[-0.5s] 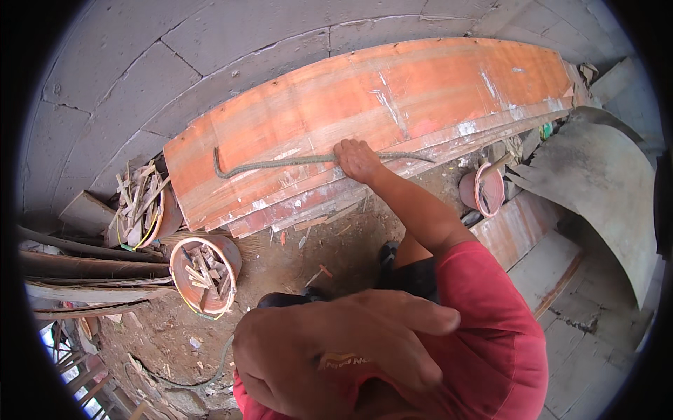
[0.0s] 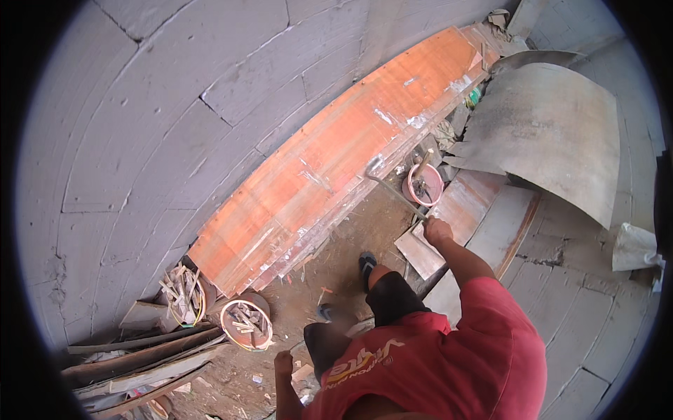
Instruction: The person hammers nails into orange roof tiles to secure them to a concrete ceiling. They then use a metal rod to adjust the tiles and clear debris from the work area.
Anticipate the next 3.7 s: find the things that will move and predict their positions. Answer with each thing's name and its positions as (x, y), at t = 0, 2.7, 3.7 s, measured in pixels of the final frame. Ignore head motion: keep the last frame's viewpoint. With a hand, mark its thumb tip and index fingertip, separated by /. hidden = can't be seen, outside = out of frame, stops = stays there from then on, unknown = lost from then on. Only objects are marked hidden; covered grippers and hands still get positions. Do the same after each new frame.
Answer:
bent metal crowbar rod: (405, 202) (278, 141) hidden
right hand: (427, 225)/(432, 226) (313, 135)/(319, 134) (322, 124)/(316, 123)

